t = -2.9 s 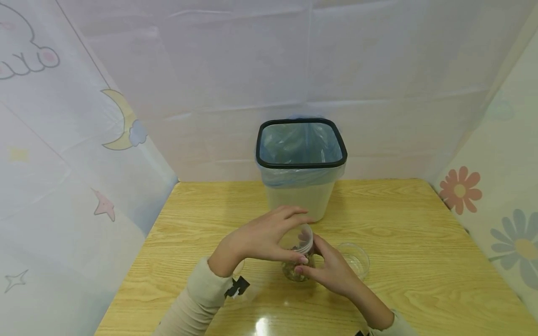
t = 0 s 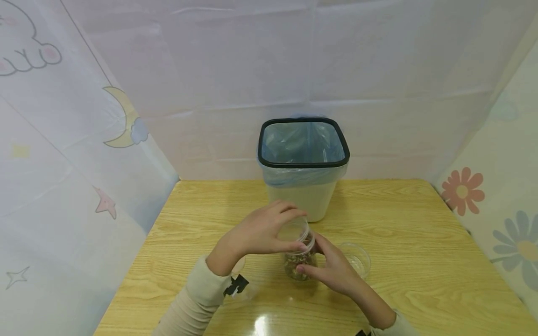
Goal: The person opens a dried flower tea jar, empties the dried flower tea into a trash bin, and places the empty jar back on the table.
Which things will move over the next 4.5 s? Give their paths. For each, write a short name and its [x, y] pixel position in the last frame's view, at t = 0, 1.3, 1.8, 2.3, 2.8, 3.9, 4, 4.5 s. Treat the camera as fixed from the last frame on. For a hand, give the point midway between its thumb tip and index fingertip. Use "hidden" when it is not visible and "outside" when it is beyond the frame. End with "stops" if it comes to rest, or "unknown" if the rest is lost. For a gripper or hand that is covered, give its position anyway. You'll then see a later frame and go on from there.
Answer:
clear plastic jar of dried flower tea: [299, 256] [313, 243] [323, 234] [336, 225] [346, 214] [368, 171] [367, 167] hidden
clear plastic screw lid: [291, 229] [276, 227] [270, 231] [270, 243] [269, 250] [267, 263] [267, 263] hidden
left hand: [312, 233] [297, 229] [293, 233] [291, 245] [289, 253] [285, 266] [285, 266] unknown
right hand: [305, 250] [321, 239] [332, 232] [344, 222] [354, 213] [376, 172] [375, 169] unknown

